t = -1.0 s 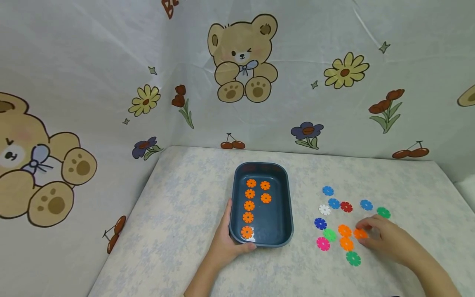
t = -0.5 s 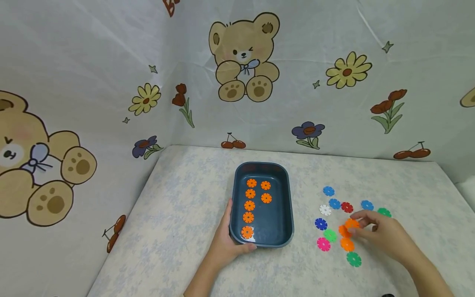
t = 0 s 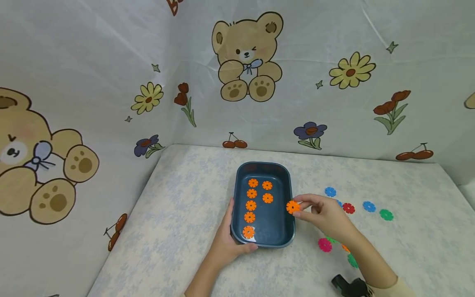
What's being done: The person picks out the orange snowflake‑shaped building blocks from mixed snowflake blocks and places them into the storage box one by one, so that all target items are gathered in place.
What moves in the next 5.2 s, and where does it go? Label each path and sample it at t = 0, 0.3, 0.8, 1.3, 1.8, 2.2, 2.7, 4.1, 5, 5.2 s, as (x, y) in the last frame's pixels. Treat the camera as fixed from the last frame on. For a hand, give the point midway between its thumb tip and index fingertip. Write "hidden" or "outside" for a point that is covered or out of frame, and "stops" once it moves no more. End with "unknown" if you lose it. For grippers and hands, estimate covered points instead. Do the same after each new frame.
orange snowflake block: (293, 207) (267, 210) (266, 210) (266, 206) stops
orange snowflake block: (347, 232) (347, 232) (347, 232) (347, 232) (347, 232) (347, 232) (347, 233) (265, 215) stops
right hand: (298, 211) (270, 212) (269, 214) (270, 210) (281, 207) (342, 218) (350, 238) (267, 218) (270, 221) (269, 216)

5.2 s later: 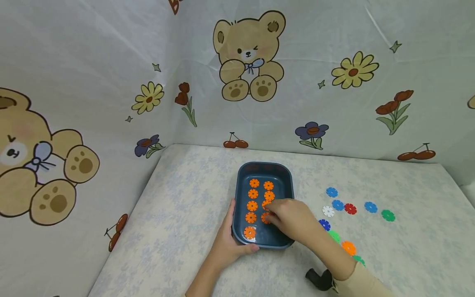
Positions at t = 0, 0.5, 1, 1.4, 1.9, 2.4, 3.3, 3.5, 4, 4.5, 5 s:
orange snowflake block: (349, 248) (349, 248) (349, 246) (349, 243) (348, 245) (349, 247) (292, 221) (275, 224) (266, 231) (267, 233) (269, 235)
right hand: (271, 217) (334, 223) (350, 250) (350, 249) (349, 248) (348, 250) (294, 224) (276, 226) (264, 234) (269, 238) (272, 239)

